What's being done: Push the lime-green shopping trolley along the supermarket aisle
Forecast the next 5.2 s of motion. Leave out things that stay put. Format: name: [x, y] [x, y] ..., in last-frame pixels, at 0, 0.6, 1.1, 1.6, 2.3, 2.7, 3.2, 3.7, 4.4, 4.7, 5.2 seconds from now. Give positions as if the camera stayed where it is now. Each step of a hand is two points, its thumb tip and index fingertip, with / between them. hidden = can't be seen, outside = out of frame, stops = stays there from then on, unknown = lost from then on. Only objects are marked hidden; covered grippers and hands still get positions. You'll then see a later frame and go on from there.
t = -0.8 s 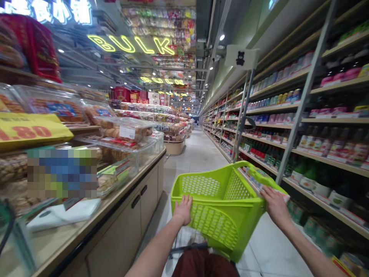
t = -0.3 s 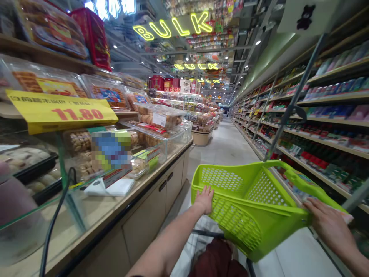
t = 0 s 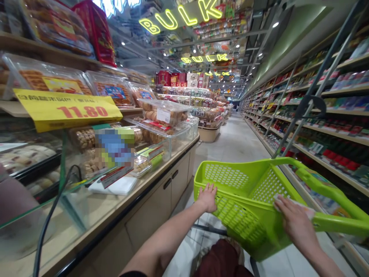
lime-green shopping trolley: [254, 204] [259, 205] [259, 202] [260, 194] [260, 188] [262, 192] [267, 202] [263, 201] [270, 199] [267, 199] [263, 206]
crumpled white wiping cloth: [291, 206] [295, 200] [256, 198] [269, 199] [240, 198] [244, 205] [255, 221] [251, 214] [278, 212] [271, 216] [286, 225]
left hand: [217, 209]/[217, 187] [220, 212]/[221, 191] [209, 208]/[207, 188] [215, 211]/[218, 192] [226, 216]/[228, 198] [228, 226]/[233, 205] [227, 232]/[234, 212] [220, 235]/[230, 215] [233, 214]/[233, 201] [235, 215]/[231, 203] [230, 225]/[230, 210]
right hand: [288, 216]/[275, 203] [300, 218]/[287, 204] [257, 207]/[248, 197] [263, 204]/[255, 196] [237, 204]/[230, 197] [241, 214]/[233, 205] [253, 228]/[241, 218] [244, 221]/[235, 214] [281, 228]/[271, 214] [276, 225]/[267, 215] [292, 234]/[281, 220]

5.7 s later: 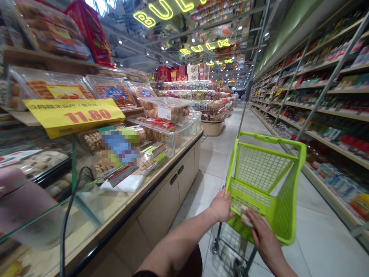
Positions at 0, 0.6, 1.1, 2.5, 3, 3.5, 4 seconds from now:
lime-green shopping trolley: [262, 191] [263, 191] [267, 194] [271, 198] [279, 196] [278, 197] [276, 196]
crumpled white wiping cloth: [246, 215] [247, 219] [267, 233] [257, 223] [266, 219] [251, 200] [250, 215]
left hand: [237, 218]/[232, 205] [231, 213]/[230, 205] [234, 215]/[233, 209] [238, 218]/[237, 209] [258, 222]/[258, 209] [247, 208]/[253, 197] [247, 219]/[254, 216]
right hand: [257, 230]/[249, 213] [253, 226]/[244, 215] [274, 244]/[259, 227] [256, 236]/[245, 222] [278, 233]/[271, 217] [294, 236]/[288, 223] [301, 247]/[307, 233]

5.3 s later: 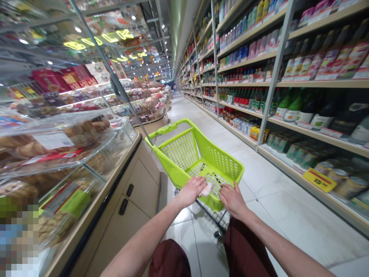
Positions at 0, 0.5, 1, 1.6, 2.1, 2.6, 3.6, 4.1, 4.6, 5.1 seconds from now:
lime-green shopping trolley: [196, 163] [192, 164] [189, 169] [189, 171] [193, 169] [188, 174] [187, 168] stops
crumpled white wiping cloth: [205, 189] [187, 173] [166, 172] [175, 174] [175, 168] [175, 169] [200, 173] [219, 172] [218, 171] [195, 180]
left hand: [202, 190]/[208, 184] [181, 176]/[185, 168] [161, 175]/[167, 169] [169, 174]/[174, 170] [173, 172]/[177, 168] [175, 189]/[179, 170] [168, 185]/[171, 169] [170, 185]/[171, 169] [171, 186]/[172, 171] [191, 183]/[191, 182]
right hand: [220, 194]/[219, 198] [217, 188]/[214, 180] [222, 190]/[215, 178] [222, 187]/[214, 175] [203, 184]/[202, 172] [179, 175]/[180, 164] [204, 179]/[198, 172] [219, 178]/[214, 171] [223, 179]/[216, 171] [203, 179]/[197, 170]

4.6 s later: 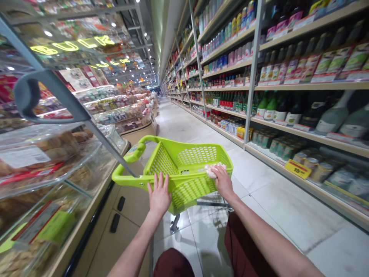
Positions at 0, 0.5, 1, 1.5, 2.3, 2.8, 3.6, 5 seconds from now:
lime-green shopping trolley: [181, 172] [183, 171] [183, 171] [178, 178] [174, 177] [174, 177] [177, 172] [183, 171]
crumpled white wiping cloth: [213, 170] [192, 182] [166, 183] [87, 134] [131, 180] [145, 199] [157, 179] [191, 193]
left hand: [168, 192]/[168, 176] [188, 186]/[188, 184] [166, 189]/[169, 182] [131, 190]/[130, 174] [127, 200]/[125, 182] [136, 212]/[134, 194] [154, 207]/[152, 190] [191, 196]/[193, 189]
right hand: [218, 177]/[211, 170] [200, 180]/[193, 172] [173, 190]/[163, 179] [98, 144]/[85, 142] [136, 187]/[126, 185] [149, 206]/[142, 204] [163, 187]/[155, 185] [200, 195]/[189, 189]

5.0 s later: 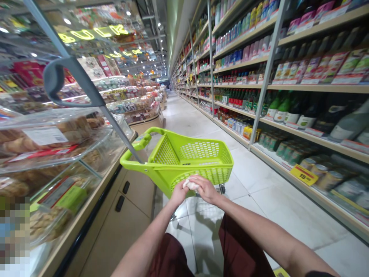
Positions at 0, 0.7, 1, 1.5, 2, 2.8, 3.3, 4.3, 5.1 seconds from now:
crumpled white wiping cloth: [191, 184] [205, 166] [206, 181] [215, 173] [213, 184] [219, 187] [215, 189] [214, 163] [194, 176]
left hand: [190, 187]/[193, 181] [195, 192]/[198, 183] [196, 198]/[198, 188] [203, 191]/[206, 179] [207, 187]/[210, 188] [219, 198]/[220, 193] [217, 193]/[214, 186] [193, 193]/[193, 180] [180, 201]/[182, 185]
right hand: [199, 187]/[189, 180] [205, 175]/[199, 171] [207, 188]/[203, 186] [219, 179]/[212, 173] [222, 186]/[214, 177] [221, 190]/[217, 182] [216, 192]/[214, 180] [220, 176]/[212, 169] [198, 186]/[192, 182]

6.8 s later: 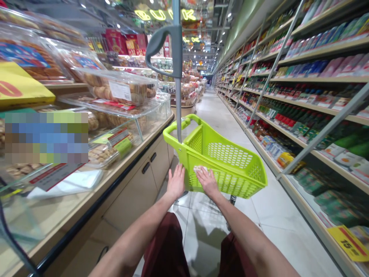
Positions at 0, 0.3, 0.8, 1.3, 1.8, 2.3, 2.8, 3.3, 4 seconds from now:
crumpled white wiping cloth: [199, 170] [188, 160] [186, 171] [198, 172] [213, 170] [223, 171] [240, 176] [256, 182] [240, 171]
left hand: [180, 183]/[184, 168] [176, 180]/[179, 166] [173, 180]/[174, 165] [182, 179]/[183, 164] [192, 180]/[195, 165] [205, 182]/[209, 167] [218, 187]/[224, 173] unknown
right hand: [200, 180]/[195, 175] [189, 171]/[184, 165] [186, 179]/[182, 177] [198, 180]/[194, 176] [215, 182]/[210, 178] [224, 183]/[219, 176] [241, 189]/[234, 180] [256, 195]/[248, 185] [240, 182]/[235, 173]

